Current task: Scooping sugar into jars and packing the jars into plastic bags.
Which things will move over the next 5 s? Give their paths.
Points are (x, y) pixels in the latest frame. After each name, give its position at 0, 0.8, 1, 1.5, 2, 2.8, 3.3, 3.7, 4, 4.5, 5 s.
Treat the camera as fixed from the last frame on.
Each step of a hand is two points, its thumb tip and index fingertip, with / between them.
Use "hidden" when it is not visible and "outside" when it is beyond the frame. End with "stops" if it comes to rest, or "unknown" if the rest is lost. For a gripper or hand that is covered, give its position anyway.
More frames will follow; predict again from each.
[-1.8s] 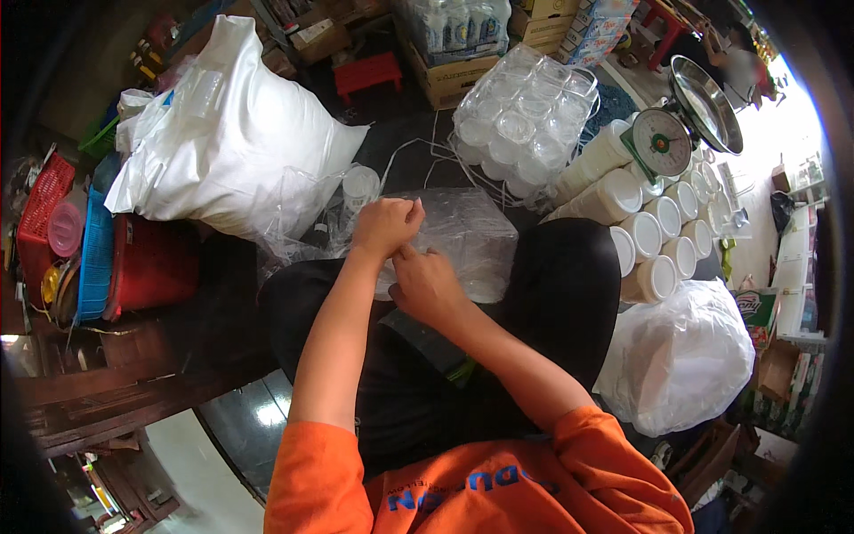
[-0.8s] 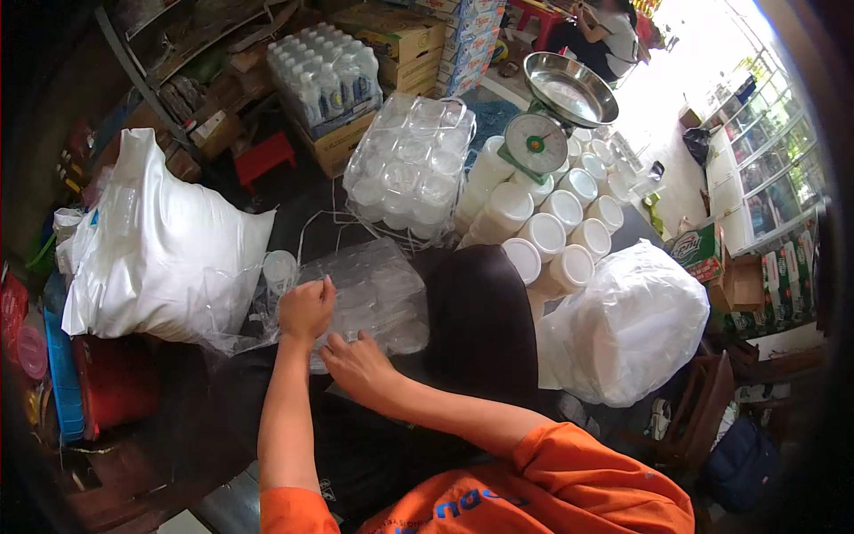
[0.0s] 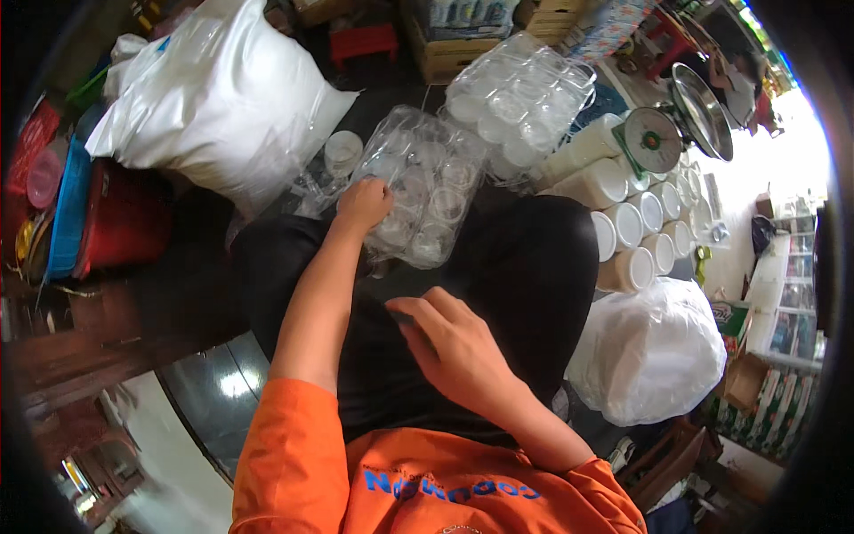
plastic-wrapped pack of clear jars: (418, 187) (415, 182) (408, 179) (418, 181) (408, 176) (420, 201) (404, 178) (405, 181) (403, 182) (375, 180) (378, 197)
left hand: (390, 192)/(383, 193) (382, 261)/(356, 246) (391, 251)/(362, 253) (367, 240)/(360, 243) (350, 214)/(348, 220) (391, 144)/(389, 156) (419, 114)/(416, 118) (408, 126)/(379, 106) (429, 124)/(413, 101) (417, 150)/(407, 148) (421, 121)/(386, 162)
right hand: (410, 331)/(398, 303) (437, 258)/(436, 234) (438, 268)/(439, 246) (440, 277)/(442, 259) (433, 280)/(435, 261) (444, 262)/(443, 242) (432, 216)/(418, 178) (463, 185)/(463, 167) (461, 217)/(459, 210) (423, 182)/(430, 178) (402, 173)/(421, 172)

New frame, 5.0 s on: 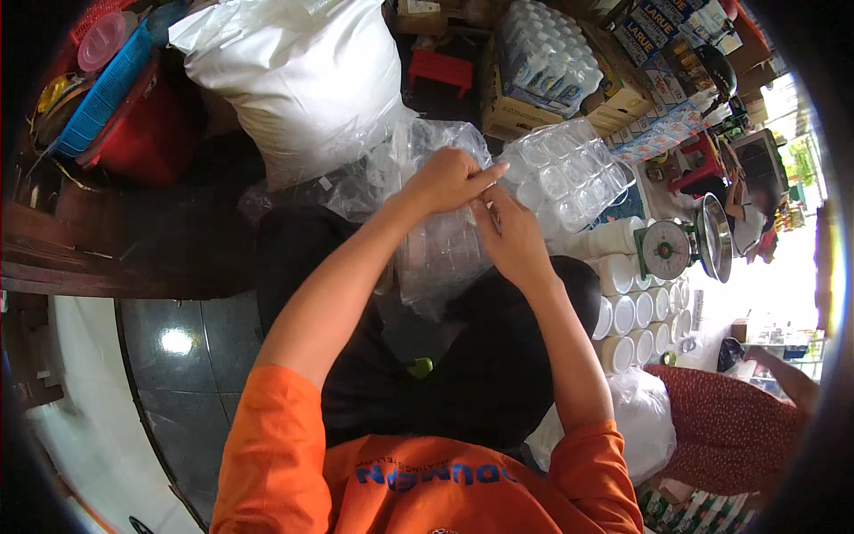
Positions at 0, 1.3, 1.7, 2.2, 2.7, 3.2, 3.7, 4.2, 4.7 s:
plastic-wrapped pack of clear jars: (440, 220) (441, 263) (436, 258) (438, 260) (441, 268) (442, 257) (430, 262) (428, 256) (437, 260)
left hand: (505, 171)/(457, 192) (516, 206)/(468, 232) (519, 217)/(472, 232) (498, 219)/(460, 231) (500, 227)/(461, 243) (506, 215)/(468, 238) (459, 252)/(448, 244) (431, 212)/(411, 206) (449, 214)/(434, 217)
right hand: (473, 208)/(487, 214) (493, 279)/(503, 264) (474, 289)/(482, 284) (447, 286)/(455, 276) (423, 298)/(439, 288) (448, 320)/(471, 297) (477, 241)/(488, 223) (464, 213)/(472, 208) (473, 204)/(479, 187)

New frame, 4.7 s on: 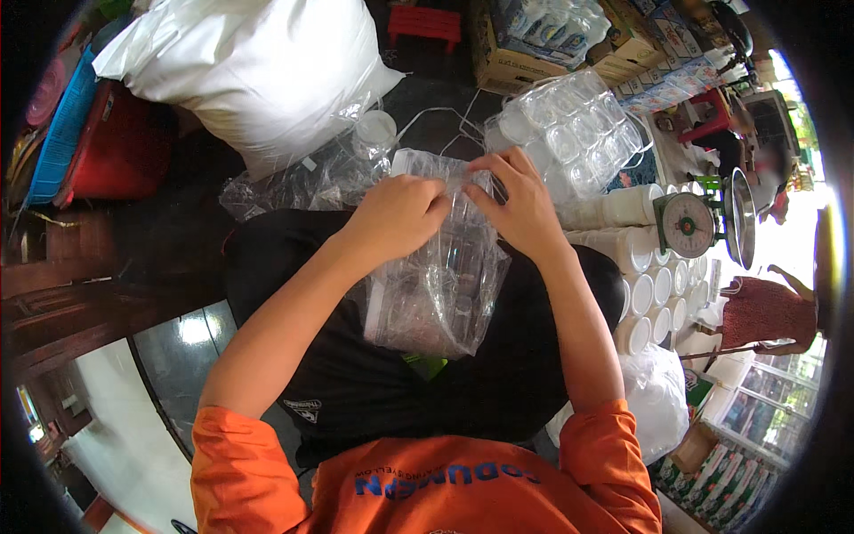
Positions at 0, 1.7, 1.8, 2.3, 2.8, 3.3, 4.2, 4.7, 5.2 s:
plastic-wrapped pack of clear jars: (435, 256) (427, 268) (427, 270) (425, 278) (429, 269) (444, 298) (440, 288) (434, 289) (442, 290)
left hand: (445, 202)/(429, 205) (447, 186)/(433, 178) (446, 185)/(433, 178) (436, 179)/(427, 184) (453, 179)/(441, 183) (454, 221)/(439, 230) (441, 216)/(420, 204) (429, 187)/(422, 197) (458, 217)/(438, 207)
right hand: (473, 187)/(479, 166) (464, 187)/(465, 179) (464, 187)/(465, 179) (450, 185)/(457, 175) (470, 161)/(473, 165) (496, 166)/(487, 184) (479, 209)/(482, 195) (461, 217)/(466, 197) (480, 200)/(482, 198)

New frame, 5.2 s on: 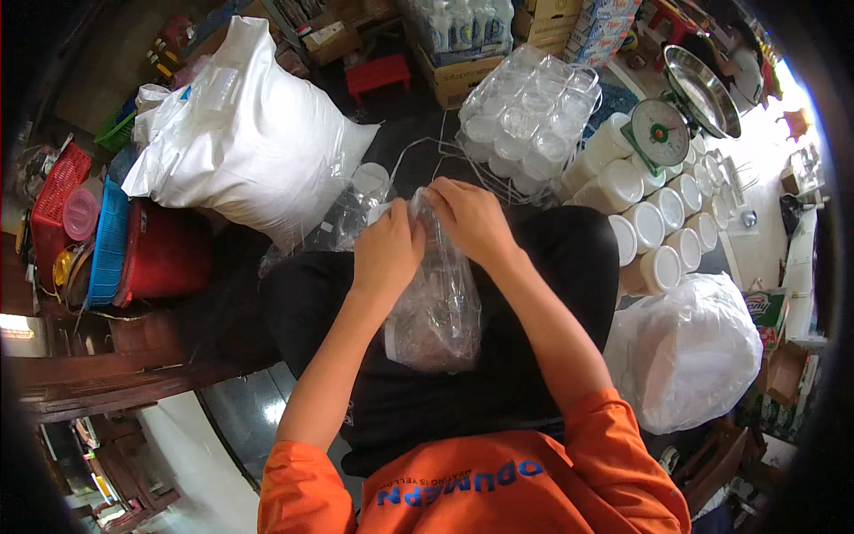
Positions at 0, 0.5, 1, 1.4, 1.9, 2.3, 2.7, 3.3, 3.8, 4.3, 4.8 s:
plastic-wrapped pack of clear jars: (430, 284) (430, 287) (443, 294) (439, 293) (441, 301) (438, 290) (435, 296) (435, 297) (442, 299) (445, 308) (437, 299)
left hand: (421, 219)/(404, 218) (427, 220)/(420, 229) (419, 221)/(408, 206) (422, 219)/(423, 200) (428, 224)/(429, 202) (432, 219)/(432, 200) (449, 235)/(439, 207) (464, 230)/(456, 207) (481, 233)/(480, 219) (425, 220)/(426, 208) (403, 237)/(400, 230)
right hand: (429, 198)/(435, 197) (438, 189)/(442, 187) (450, 219)/(448, 211) (445, 216)/(451, 200) (433, 219)/(440, 205) (445, 225)/(442, 204) (457, 220)/(455, 214) (458, 263)/(465, 252) (491, 280)/(496, 291) (478, 374)/(497, 374) (434, 236)/(430, 214)

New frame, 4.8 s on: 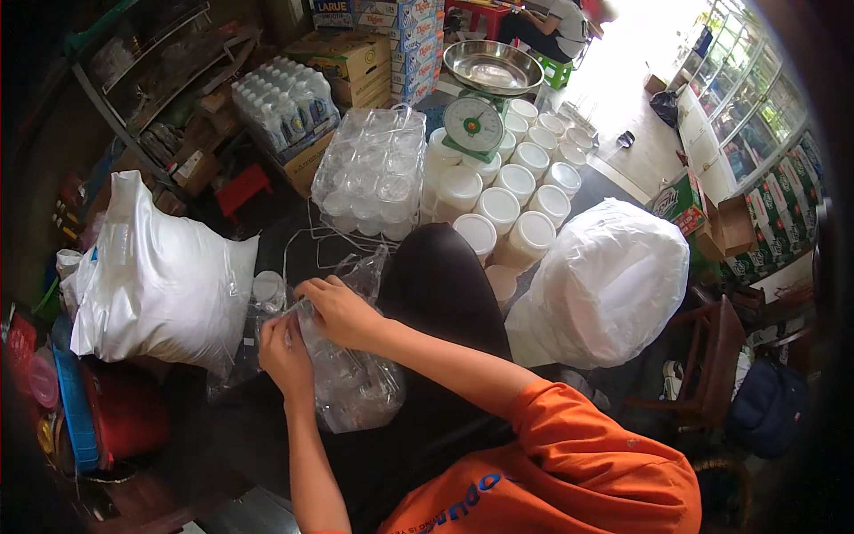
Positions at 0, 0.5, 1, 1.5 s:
plastic-wrapped pack of clear jars: (343, 358) (340, 364) (325, 368) (328, 365)
left hand: (294, 319)/(290, 316) (301, 331)/(295, 327) (291, 335)/(285, 333) (275, 308)/(274, 307)
right hand: (315, 309)/(304, 292) (316, 323)/(305, 311) (300, 324)/(292, 316) (302, 319)/(291, 311)

